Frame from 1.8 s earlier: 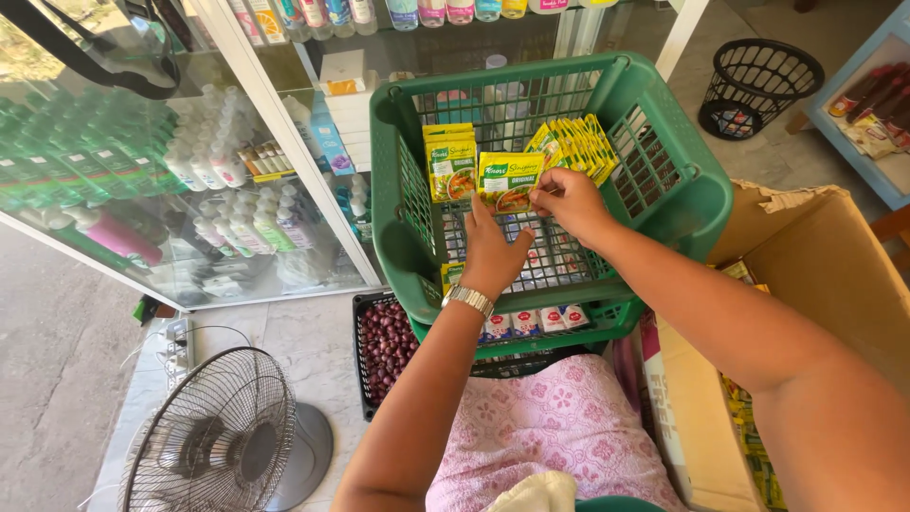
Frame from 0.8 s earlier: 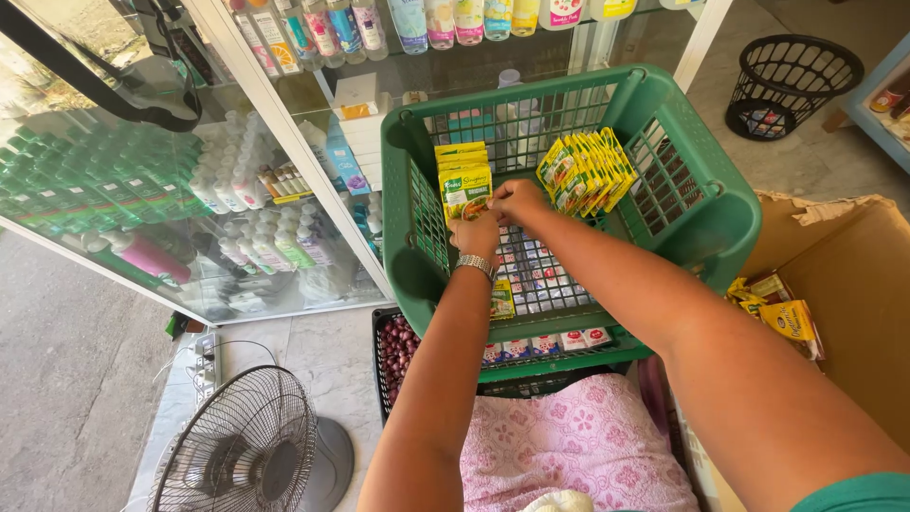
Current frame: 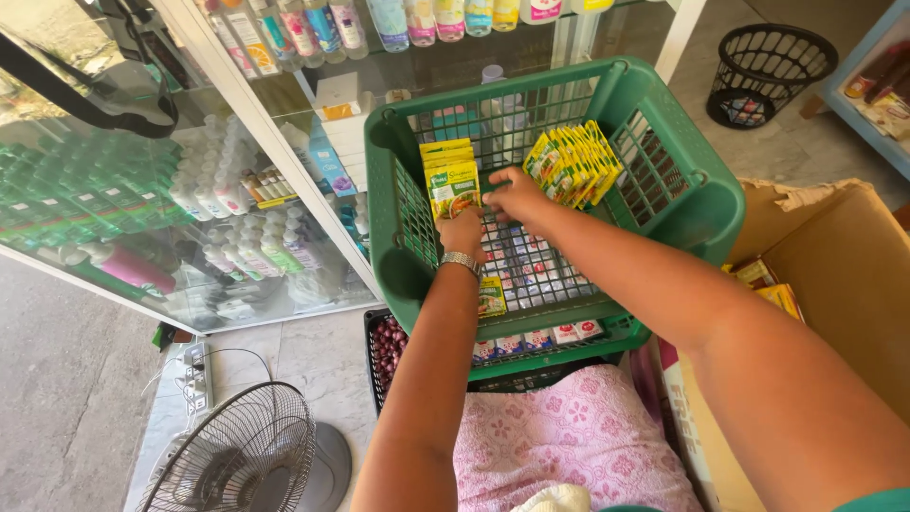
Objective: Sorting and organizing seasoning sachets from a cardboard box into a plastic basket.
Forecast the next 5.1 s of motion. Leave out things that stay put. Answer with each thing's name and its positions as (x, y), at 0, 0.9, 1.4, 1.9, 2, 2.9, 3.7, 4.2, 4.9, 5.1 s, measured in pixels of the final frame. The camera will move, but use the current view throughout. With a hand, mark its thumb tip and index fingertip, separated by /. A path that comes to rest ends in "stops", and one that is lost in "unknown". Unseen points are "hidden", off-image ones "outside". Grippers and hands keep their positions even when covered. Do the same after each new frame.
large yellow Knorr sachet bundle: (455, 198) (436, 201) stops
strip of small yellow Knorr sachets: hidden hidden hidden hidden hidden (783, 381) (798, 305) (809, 300) (816, 320) (816, 320)
left hand: (482, 207)/(444, 215) (733, 324)/(766, 293) (811, 379)/(840, 362) (756, 387)/(757, 379) (761, 393)/(761, 380) (754, 371)/(759, 362) (792, 327)/(784, 259) (791, 328)/(775, 262) (792, 328)/(799, 299) (798, 329)/(796, 301)
right hand: (484, 198)/(490, 181) (818, 329)/(772, 303) (792, 388)/(770, 364) (778, 456)/(762, 445) (764, 462)/(755, 462) (787, 376)/(781, 379) (812, 312)/(798, 303) (844, 306)/(839, 277) (840, 323)/(830, 300) (843, 322)/(835, 302)

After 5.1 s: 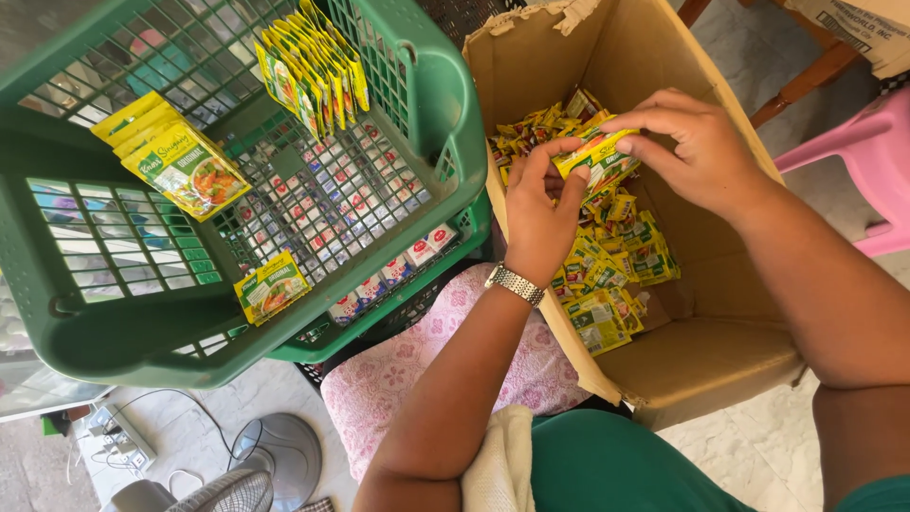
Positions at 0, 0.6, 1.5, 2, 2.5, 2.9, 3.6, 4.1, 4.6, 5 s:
strip of small yellow Knorr sachets: (597, 155) (594, 166) (628, 150) (616, 149) (610, 184) (606, 157) (592, 192) (607, 155) (594, 140) (602, 153)
left hand: (584, 172)/(574, 141) (582, 166)/(579, 156) (605, 188)/(593, 174) (594, 177)/(564, 151) (596, 178)/(586, 146) (585, 166)/(582, 153) (559, 156)/(551, 142) (578, 166)/(574, 142) (572, 166)/(563, 136) (577, 161)/(572, 149)
right hand: (623, 146)/(609, 126) (608, 164)/(605, 150) (667, 91)/(675, 83) (658, 103)/(668, 80) (640, 116)/(650, 68) (615, 156)/(600, 137) (631, 157)/(597, 123) (630, 117)/(631, 101) (610, 157)/(598, 119) (617, 156)/(610, 140)

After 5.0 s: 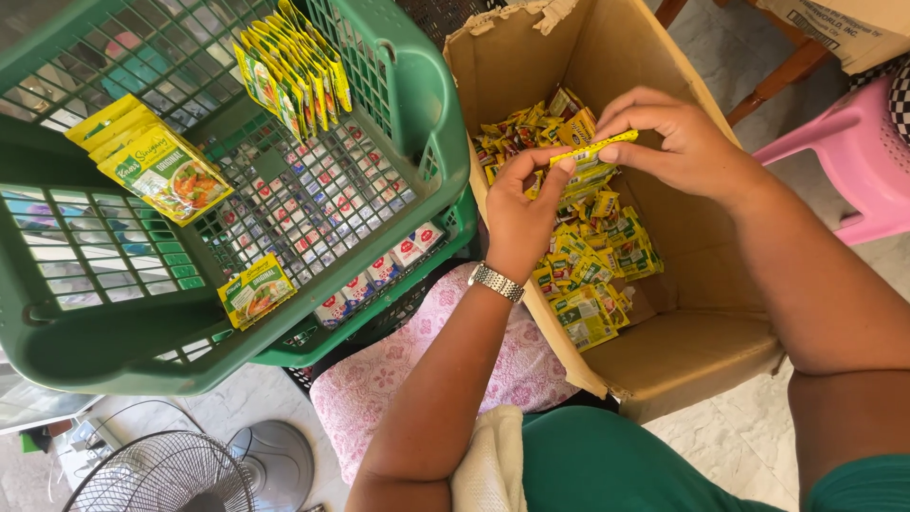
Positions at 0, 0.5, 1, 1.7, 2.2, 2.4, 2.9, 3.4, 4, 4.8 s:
strip of small yellow Knorr sachets: (591, 155) (599, 147) (614, 140) (583, 177) (574, 173) (583, 169) (591, 177) (568, 198) (372, 267) (242, 217)
left hand: (567, 163)/(562, 151) (584, 192)/(567, 158) (585, 176)/(572, 155) (551, 161)/(536, 130) (560, 173)/(555, 143) (575, 170)/(567, 148) (575, 183)/(564, 159) (527, 250)/(525, 210) (358, 311)/(336, 276) (256, 217)/(253, 190)
right hand: (607, 158)/(600, 142) (629, 121)/(626, 110) (661, 92)/(664, 83) (633, 229)/(604, 198) (601, 169)/(592, 140) (608, 164)/(601, 141) (613, 174)/(599, 145) (611, 183)/(602, 157) (427, 215)/(397, 199) (267, 225)/(251, 200)

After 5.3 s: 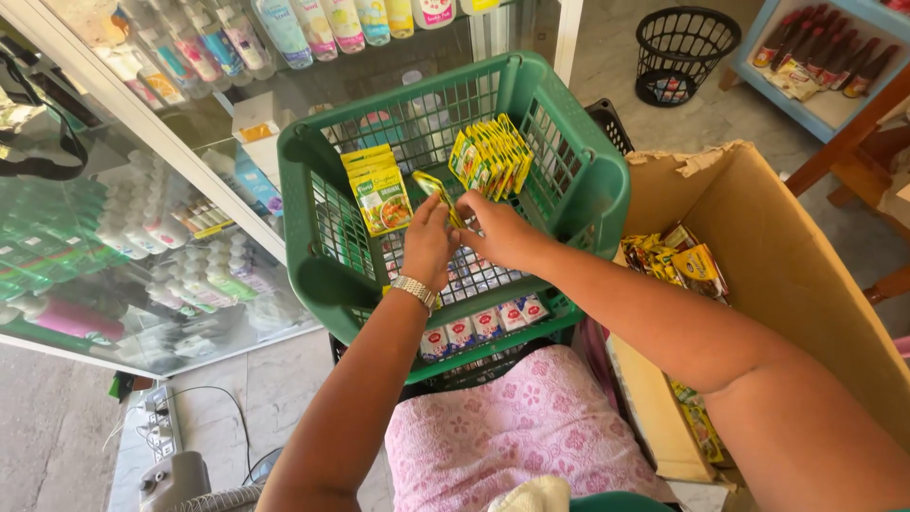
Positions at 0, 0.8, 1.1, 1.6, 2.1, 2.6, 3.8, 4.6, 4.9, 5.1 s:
strip of small yellow Knorr sachets: (438, 196) (473, 169) (483, 168) (483, 174) (476, 181) (453, 176) (468, 188) stops
left hand: (441, 207)/(438, 192) (481, 174)/(458, 158) (488, 172)/(468, 145) (484, 172)/(461, 147) (468, 170)/(449, 165) (452, 188)/(443, 163) (466, 184)/(457, 158) (497, 190)/(516, 147) (692, 302)/(739, 279) (694, 331)/(718, 329)
right hand: (456, 236)/(459, 208) (481, 212)/(482, 190) (482, 216)/(499, 173) (491, 221)/(505, 172) (604, 208)/(589, 162) (550, 230)/(532, 201) (499, 218)/(478, 207) (681, 238)/(665, 213) (702, 292)/(692, 272) (692, 349)/(685, 333)

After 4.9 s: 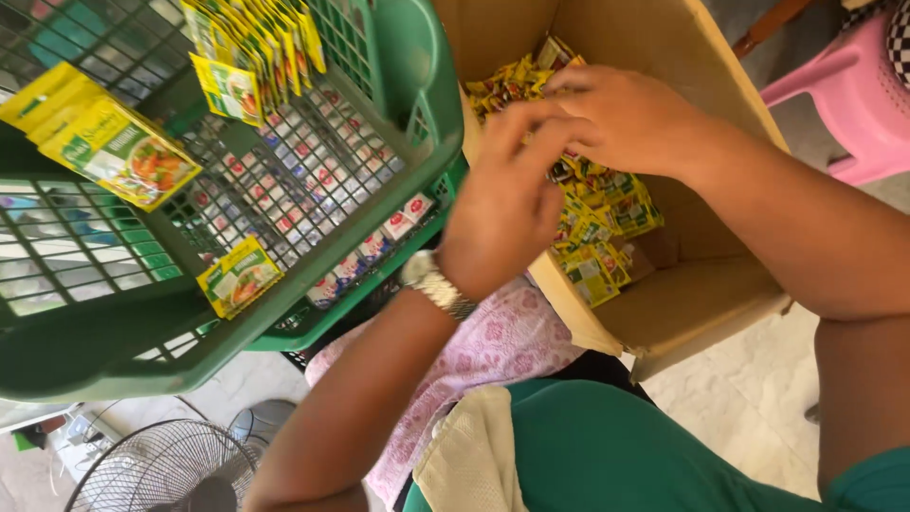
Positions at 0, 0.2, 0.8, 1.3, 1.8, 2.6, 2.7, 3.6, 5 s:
strip of small yellow Knorr sachets: hidden hidden hidden (591, 171) (593, 137) (559, 139) (567, 134) (559, 115) (570, 107)
left hand: (541, 179)/(587, 135) (565, 188)/(590, 177) (555, 194)/(556, 187) (565, 193)/(557, 161) (579, 177)/(547, 109) (530, 167)/(555, 102) (534, 168)/(549, 90) (541, 140)/(538, 111) (549, 144)/(545, 110)
right hand: (565, 132)/(549, 107) (578, 184)/(569, 166) (601, 197)/(590, 191) (581, 167)/(566, 165) (582, 123)/(582, 112) (612, 79)/(597, 70) (600, 108)/(574, 68) (603, 95)/(592, 37) (592, 113)/(570, 91)

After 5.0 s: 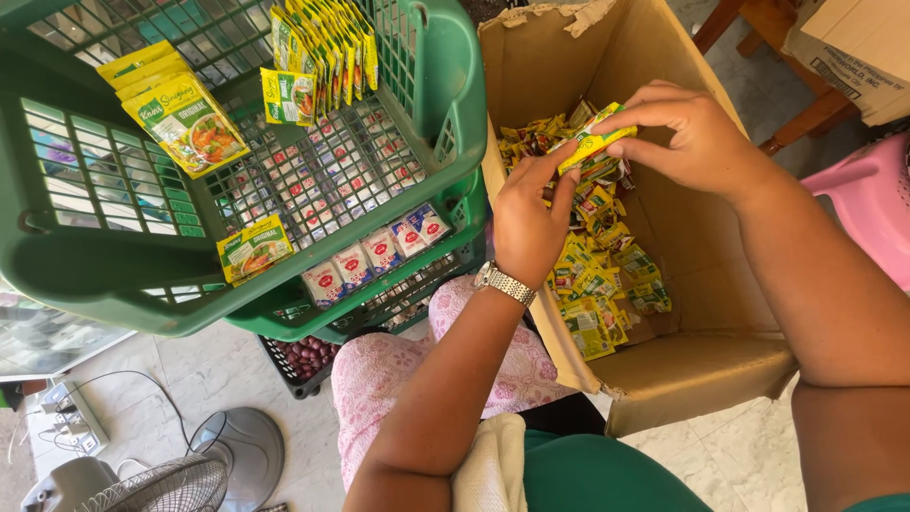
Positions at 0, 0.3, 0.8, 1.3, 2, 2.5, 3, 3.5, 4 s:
strip of small yellow Knorr sachets: (596, 144) (600, 151) (603, 157) (594, 166) (585, 144) (590, 159) (513, 240) (379, 295) (236, 214)
left hand: (573, 171)/(573, 141) (577, 174)/(579, 151) (585, 169)/(585, 151) (587, 164)/(561, 175) (558, 148)/(545, 168) (563, 169)/(549, 159) (472, 267)/(472, 254) (378, 349)/(350, 263) (242, 261)/(197, 180)
right hand: (615, 154)/(598, 132) (620, 151)/(607, 135) (611, 164)/(603, 152) (617, 129)/(615, 121) (607, 158)/(588, 140) (613, 136)/(604, 131) (556, 229)/(525, 177) (391, 260)/(371, 231) (239, 201)/(219, 165)

